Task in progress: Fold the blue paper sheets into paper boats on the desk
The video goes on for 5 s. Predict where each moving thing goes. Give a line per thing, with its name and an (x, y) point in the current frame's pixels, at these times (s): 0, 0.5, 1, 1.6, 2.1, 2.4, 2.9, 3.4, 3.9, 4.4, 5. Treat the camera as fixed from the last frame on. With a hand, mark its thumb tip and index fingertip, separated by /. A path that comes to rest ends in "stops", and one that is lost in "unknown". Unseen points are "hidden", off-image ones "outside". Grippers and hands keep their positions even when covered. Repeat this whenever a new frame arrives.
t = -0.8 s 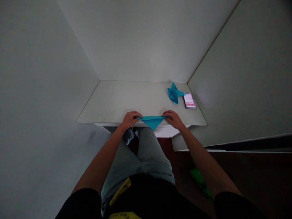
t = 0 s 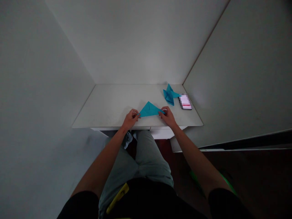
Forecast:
blue paper sheet / origami boat: (150, 110) (150, 111) (149, 111) (149, 112) (150, 115) (145, 115) (147, 117) (147, 120) (145, 124) (148, 113) (149, 112)
left hand: (141, 115)/(138, 114) (143, 118)/(141, 116) (140, 117)/(140, 113) (139, 115)/(139, 114) (141, 119)/(141, 112) (143, 120)/(141, 111) (142, 118)/(142, 116) (142, 117)/(142, 113) (142, 130)/(144, 122) (142, 113)/(143, 112) (145, 113)/(145, 111)
right hand: (159, 112)/(161, 111) (158, 115)/(158, 110) (158, 115)/(158, 110) (156, 116)/(156, 111) (155, 115)/(156, 110) (150, 116)/(147, 109) (153, 119)/(151, 118) (154, 118)/(150, 114) (152, 126)/(148, 122) (153, 113)/(153, 111) (154, 113)/(155, 112)

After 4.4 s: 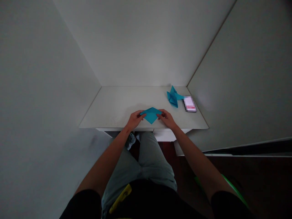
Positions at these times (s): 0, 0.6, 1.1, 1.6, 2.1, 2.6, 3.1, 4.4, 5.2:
blue paper sheet / origami boat: (151, 115) (152, 114) (153, 116) (154, 117) (153, 116) (153, 119) (152, 112) (146, 113) (170, 99)
left hand: (146, 115)/(146, 113) (148, 115)/(148, 113) (155, 123)/(153, 112) (153, 121)/(153, 112) (149, 117)/(150, 116) (150, 115)/(150, 117) (143, 109)/(143, 112) (135, 106)/(136, 112) (130, 115)/(127, 110)
right hand: (157, 115)/(156, 113) (157, 115)/(159, 114) (152, 118)/(152, 113) (156, 116)/(153, 113) (158, 118)/(155, 115) (155, 116)/(156, 118) (161, 110)/(163, 113) (156, 116)/(156, 112) (171, 104)/(171, 101)

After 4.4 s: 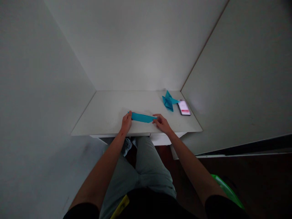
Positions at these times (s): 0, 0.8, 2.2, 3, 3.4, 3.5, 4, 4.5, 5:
blue paper sheet / origami boat: (143, 118) (166, 103) (166, 101) (136, 91) (130, 97) (129, 96) (131, 96) (135, 101) (133, 98)
left hand: (131, 111)/(133, 117) (126, 120)/(123, 115) (128, 121)/(123, 114) (125, 116)/(120, 109) (127, 95)/(127, 91) (128, 95)/(129, 92) (127, 95)/(128, 91) (132, 97)/(132, 96) (131, 96)/(130, 93)
right hand: (153, 120)/(152, 117) (167, 108)/(167, 105) (165, 107)/(164, 106) (134, 96)/(136, 100) (134, 98)/(134, 101) (134, 99)/(134, 100) (133, 97)/(133, 97) (134, 96)/(136, 96) (136, 97)/(137, 98)

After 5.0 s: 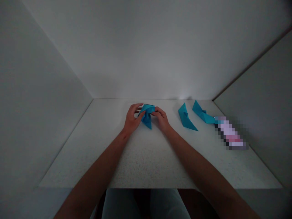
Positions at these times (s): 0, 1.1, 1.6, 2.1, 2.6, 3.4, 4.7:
blue paper sheet / origami boat: (147, 114) (143, 111) (144, 113) (147, 114) (143, 112) (143, 112) (111, 127)
left hand: (144, 111)/(143, 105) (135, 105)/(140, 103) (136, 106)/(139, 110) (141, 110)/(141, 111) (134, 105)/(134, 109) (131, 104)/(131, 108) (112, 131)/(113, 123)
right hand: (152, 112)/(153, 114) (143, 117)/(147, 108) (146, 114)/(148, 109) (150, 114)/(153, 114) (152, 113)/(153, 114) (153, 109)/(152, 107) (153, 108)/(152, 108)

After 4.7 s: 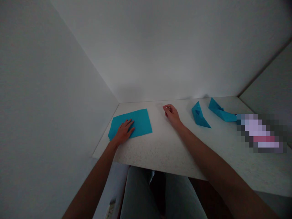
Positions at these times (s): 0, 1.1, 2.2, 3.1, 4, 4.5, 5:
blue paper sheet / origami boat: (131, 124) (127, 122) (124, 121) stops
blue paper boat: (199, 116) (199, 116) (177, 98) (159, 116) (155, 118) (153, 113) (156, 114)
left hand: (132, 127)/(133, 121) (143, 108)/(138, 103) (168, 96)/(169, 91) (155, 111)/(156, 108) (153, 108)/(153, 110) (143, 103)/(144, 108) (149, 106)/(148, 109)
right hand: (163, 107)/(163, 108) (160, 109)/(160, 109) (162, 106)/(161, 108) (162, 108)/(162, 104) (158, 114)/(157, 105) (159, 112)/(159, 109) (162, 112)/(159, 111)

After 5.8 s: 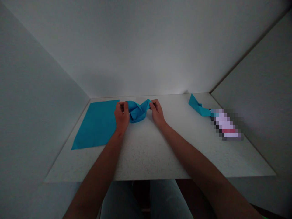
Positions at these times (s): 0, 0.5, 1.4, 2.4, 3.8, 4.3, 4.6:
blue paper boat: (138, 111) (132, 105) (128, 106) (125, 111) (101, 131) stops
blue paper boat: (199, 108) (199, 108) (199, 108) (199, 108) (199, 108) (195, 108) (195, 112)
left hand: (126, 101)/(126, 105) (104, 101)/(108, 105) (105, 99)/(110, 102) (96, 103)/(100, 106) (185, 114)/(185, 99) (189, 114)/(191, 108) (193, 116)/(193, 111)
right hand: (150, 102)/(150, 105) (155, 100)/(155, 104) (140, 110)/(144, 103) (163, 95)/(156, 101) unknown

